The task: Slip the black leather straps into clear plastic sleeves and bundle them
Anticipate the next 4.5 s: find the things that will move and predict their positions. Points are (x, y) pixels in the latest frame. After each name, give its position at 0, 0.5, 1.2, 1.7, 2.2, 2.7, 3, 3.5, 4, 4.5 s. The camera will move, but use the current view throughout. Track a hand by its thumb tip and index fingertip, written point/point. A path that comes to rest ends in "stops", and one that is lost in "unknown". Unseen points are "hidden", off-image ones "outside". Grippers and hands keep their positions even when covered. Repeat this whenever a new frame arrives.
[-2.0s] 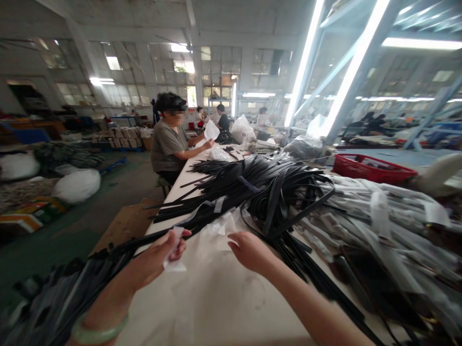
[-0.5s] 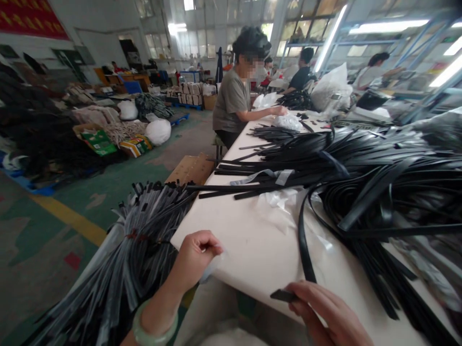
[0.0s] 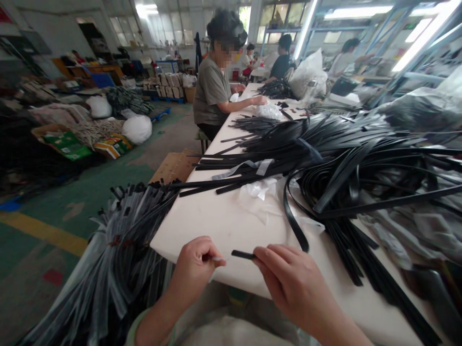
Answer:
black leather strap: (293, 223) (294, 223) (289, 227) (298, 226) (285, 233) (290, 242) (243, 263) (241, 278) (243, 265) (223, 212)
clear plastic sleeve: (216, 263) (217, 266) (216, 267) (225, 266) (217, 276) (160, 276) (137, 277) (174, 283) (226, 268) (165, 240)
left hand: (222, 259)/(218, 267) (221, 255)/(213, 267) (221, 260)/(218, 269) (225, 263)/(231, 273) (209, 273)/(213, 290) (213, 267)/(214, 287) (205, 265)/(207, 281) (224, 272)/(221, 292) (222, 261)/(218, 280) (194, 221)/(193, 241)
right hand: (259, 261)/(253, 263) (253, 261)/(248, 265) (248, 270)/(242, 275) (257, 271)/(245, 271) (249, 276)/(252, 282) (244, 269)/(252, 274) (249, 272)/(257, 277) (251, 283)/(260, 286) (253, 269)/(259, 273) (189, 228)/(193, 229)

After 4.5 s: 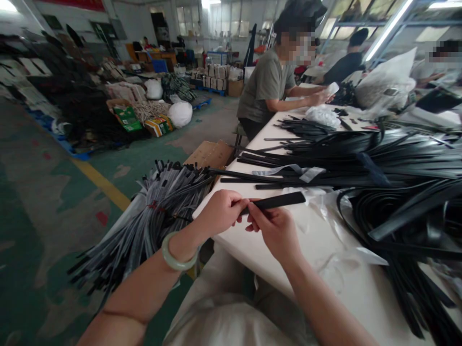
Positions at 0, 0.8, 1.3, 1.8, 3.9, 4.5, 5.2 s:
black leather strap: (260, 205) (206, 238) (143, 225) hidden hidden hidden hidden
clear plastic sleeve: (202, 213) (196, 244) (143, 225) hidden hidden hidden hidden
clear plastic sleeve: hidden hidden hidden hidden (261, 272) (310, 257) (275, 250)
left hand: (249, 202)/(244, 219) (175, 255)/(178, 268) unknown
right hand: (248, 206)/(245, 208) (249, 214)/(240, 226) unknown

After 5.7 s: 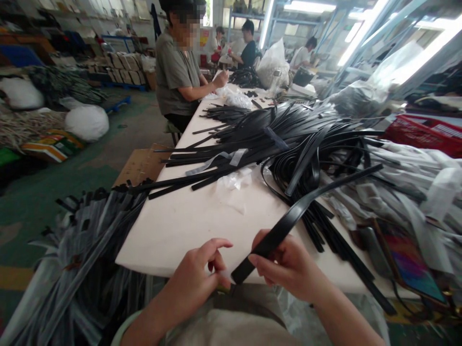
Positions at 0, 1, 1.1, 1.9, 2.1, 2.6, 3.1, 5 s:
black leather strap: (296, 211) (259, 241) (254, 251) (241, 260) (254, 258) (231, 276) (223, 278) (235, 307)
clear plastic sleeve: (222, 282) (201, 296) (207, 292) (208, 289) (217, 287) (204, 296) (191, 289) (203, 313)
left hand: (218, 278)/(233, 247) (221, 278)/(224, 242) (222, 275)/(224, 241) (222, 277)/(221, 235) (226, 276)/(227, 235) (221, 273)/(222, 239) (200, 306)/(191, 275) (205, 299)/(212, 306)
right hand: (248, 255)/(256, 262) (255, 229)/(240, 234) (242, 243)/(228, 245) unknown

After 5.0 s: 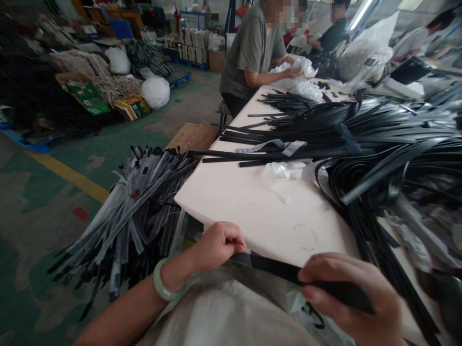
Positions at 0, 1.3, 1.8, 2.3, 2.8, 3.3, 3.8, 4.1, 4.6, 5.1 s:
black leather strap: (267, 265) (120, 203) hidden hidden hidden hidden hidden hidden hidden hidden
clear plastic sleeve: (237, 258) (120, 203) hidden hidden hidden hidden hidden hidden hidden hidden
black leather strap: hidden hidden hidden (393, 164) (344, 157) (345, 156) (321, 173) (343, 181) (332, 184) (331, 191)
clear plastic sleeve: hidden hidden hidden (282, 166) (280, 198) (281, 205) (281, 212) (282, 218) (275, 225) (284, 233)
left hand: (240, 249)/(246, 255) (137, 169)/(122, 164) (262, 245)/(295, 224) (256, 185)/(270, 175) (274, 206)/(271, 213) unknown

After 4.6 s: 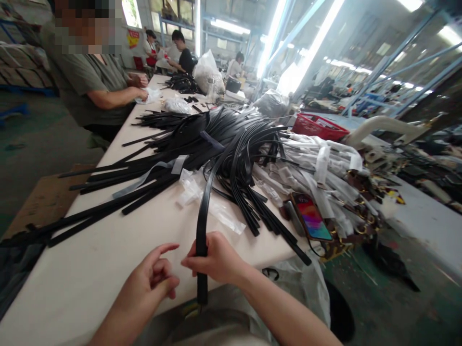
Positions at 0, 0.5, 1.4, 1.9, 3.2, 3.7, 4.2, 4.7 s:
black leather strap: (206, 197) (209, 206) (232, 199) (226, 204) (166, 264) (122, 285) (87, 314) (71, 345)
clear plastic sleeve: (175, 274) (187, 279) (172, 302) (178, 285) outside outside outside outside
left hand: (180, 272)/(177, 247) (183, 280)/(188, 246) (169, 300)/(171, 262) (170, 291)/(173, 259) (122, 311)/(126, 272) (71, 328)/(80, 282) (59, 322)/(70, 277) (51, 325)/(54, 270)
right hand: (182, 264)/(187, 269) (180, 278)/(192, 287) (187, 265)/(188, 257) (175, 275)/(178, 270) (166, 217)/(148, 220) (108, 242)/(80, 258) (43, 295)/(26, 289) (35, 311)/(38, 319)

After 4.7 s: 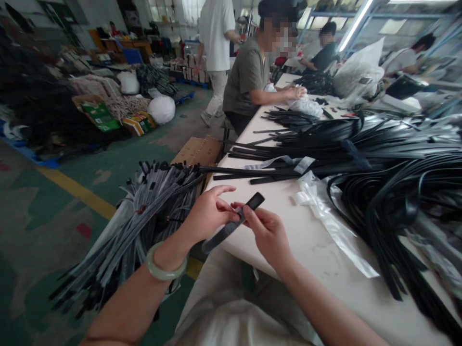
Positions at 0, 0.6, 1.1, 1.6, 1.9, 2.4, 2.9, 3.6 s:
black leather strap: (222, 234) (216, 240) (113, 257) (142, 198) hidden hidden hidden hidden
clear plastic sleeve: (217, 239) (209, 249) (113, 257) (142, 198) hidden hidden hidden hidden
clear plastic sleeve: hidden hidden hidden hidden (344, 227) (361, 257) outside (271, 230)
left hand: (239, 217)/(237, 189) (208, 243)/(210, 256) (124, 255)/(131, 257) (156, 162)/(146, 160) (215, 171)/(207, 151) (331, 232)/(339, 215) (333, 226)/(343, 210) (281, 236)/(276, 228)
right hand: (246, 206)/(235, 210) (240, 209)/(233, 207) (244, 218)/(232, 211) (358, 252)/(359, 237) (356, 255)/(371, 237) (398, 303)/(375, 294) (409, 301)/(396, 297) (322, 243)/(319, 239)

